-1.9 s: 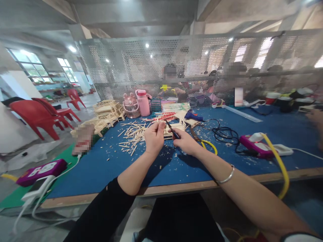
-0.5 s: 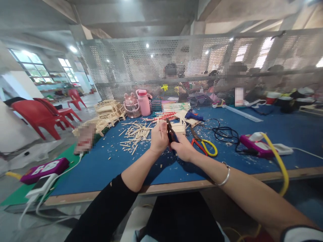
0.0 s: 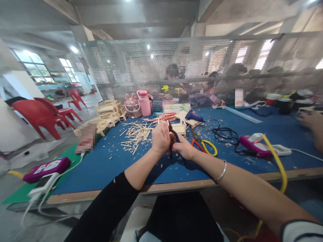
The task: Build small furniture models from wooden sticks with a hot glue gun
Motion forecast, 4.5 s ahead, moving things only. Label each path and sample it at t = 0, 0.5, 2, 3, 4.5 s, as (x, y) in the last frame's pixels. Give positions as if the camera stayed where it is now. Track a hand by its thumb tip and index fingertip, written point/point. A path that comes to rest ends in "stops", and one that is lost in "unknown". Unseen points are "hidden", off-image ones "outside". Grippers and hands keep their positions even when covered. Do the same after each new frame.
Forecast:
dark-handled cutting pliers: (172, 135) (172, 134) (188, 124) hidden (202, 139)
thin wooden stick: (165, 122) (164, 124) (162, 124) (183, 134) (169, 132)
left hand: (166, 124)/(168, 132) (159, 119)/(167, 130) (168, 125)/(167, 124) (183, 139)/(179, 124) (162, 137)/(158, 126)
right hand: (173, 150)/(170, 148) (174, 149)/(168, 143) (187, 131)/(183, 126) (188, 134)/(186, 136) (172, 131)/(171, 130)

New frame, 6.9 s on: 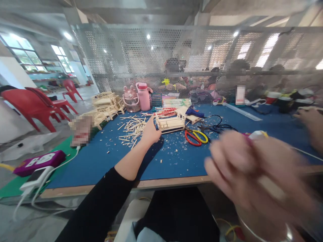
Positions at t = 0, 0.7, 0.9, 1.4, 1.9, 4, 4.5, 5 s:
red and yellow scissors: (194, 135) (194, 135) (194, 135) (198, 141) (205, 149) hidden (206, 157) (204, 145)
thin wooden stick: hidden (180, 129) (171, 127) (169, 128) (166, 128) (174, 125) (166, 123) (166, 123)
left hand: (160, 131)/(155, 116) (181, 130)/(182, 129) (174, 123)/(174, 129) (174, 123)/(174, 134) (170, 121)/(171, 133) (174, 125)/(174, 133) (168, 122)/(170, 130) (170, 123)/(170, 131)
right hand: (222, 159)/(219, 153) (182, 128)/(181, 134) (186, 132)/(188, 128) (198, 146)/(197, 135) (202, 154)/(201, 152) unknown

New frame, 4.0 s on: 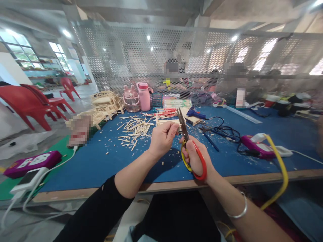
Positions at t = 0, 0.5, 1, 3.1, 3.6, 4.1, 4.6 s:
red and yellow scissors: hidden (210, 159) (213, 147) stops
wooden stick furniture model: (170, 125) (170, 125) (170, 125) (170, 125) (177, 126) (177, 127) (174, 127)
thin wooden stick: (178, 126) (169, 123) (169, 123) (165, 124) (173, 118) (174, 119) (172, 125)
left hand: (178, 125)/(177, 134) (172, 122)/(173, 130) (173, 123)/(172, 132) (155, 127)/(154, 124) (163, 125)/(161, 114) (168, 122)/(169, 124) (166, 128)/(170, 118)

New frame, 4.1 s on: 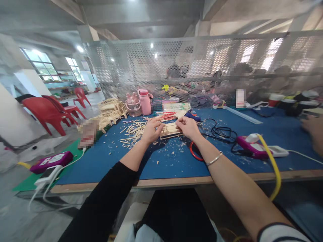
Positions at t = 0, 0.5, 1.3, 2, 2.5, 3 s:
left hand: (164, 125)/(165, 127) (162, 131)/(166, 121) (160, 123)/(161, 125) (157, 119)/(160, 120) (156, 120)/(160, 119) (161, 123)/(161, 119)
right hand: (176, 123)/(177, 124) (174, 131)/(172, 132) (177, 124)/(175, 125) (173, 123)/(170, 123) (176, 122)/(174, 123) (171, 125)/(170, 126)

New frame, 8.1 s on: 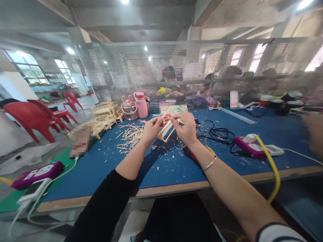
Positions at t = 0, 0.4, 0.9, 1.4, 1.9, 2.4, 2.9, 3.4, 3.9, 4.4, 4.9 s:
wooden stick furniture model: (168, 129) (169, 125) (168, 123) (170, 126) (169, 124) (170, 124) (164, 123) (162, 125) (162, 134) (166, 135) (175, 132)
thin wooden stick: (166, 118) (165, 127) (164, 126) (166, 133) (166, 131) (166, 130) (166, 133) (164, 133) (165, 121) (169, 121) (187, 114)
left hand: (163, 119)/(164, 125) (165, 128)/(166, 128) (165, 128)/(165, 128) (169, 134)/(169, 134) (168, 133)/(168, 133) (167, 131)/(165, 134) (167, 133)/(168, 133) (166, 135)/(168, 133) (152, 125)/(151, 127) (158, 132)/(153, 131) (164, 132)/(160, 131)
right hand: (172, 120)/(171, 121) (171, 127)/(169, 126) (171, 126)/(169, 126) (169, 132)/(168, 132) (170, 131)/(169, 133) (177, 127)/(173, 123) (175, 130)/(170, 122) (167, 132)/(165, 131) (181, 120)/(178, 120) (180, 120)/(179, 120) (192, 113)/(190, 114)

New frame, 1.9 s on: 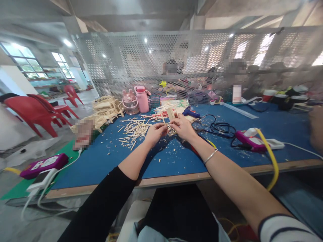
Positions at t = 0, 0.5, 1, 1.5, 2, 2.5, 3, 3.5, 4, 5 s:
wooden stick furniture model: (170, 118) (171, 118) (165, 116) (163, 119) (163, 128) (166, 128) (175, 126) (165, 124) (164, 121) (163, 122)
thin wooden stick: (167, 124) (167, 124) (166, 126) (164, 127) (166, 114) (170, 114) (188, 107) (166, 133) (168, 129) (168, 131)
left hand: (169, 126)/(168, 127) (168, 124)/(166, 128) (168, 127)/(168, 127) (167, 128)/(168, 127) (153, 118)/(152, 120) (158, 125)/(154, 125) (165, 126)/(161, 124) (160, 126)/(155, 120) (168, 133)/(167, 135) (168, 133)/(169, 130)
right hand: (171, 124)/(169, 126) (178, 121)/(174, 117) (176, 123)/(171, 116) (167, 126)/(166, 125) (182, 114)/(179, 114) (181, 114)/(179, 114) (193, 107)/(191, 108) (175, 129)/(174, 131) (172, 130)/(172, 131) (170, 125)/(169, 125)

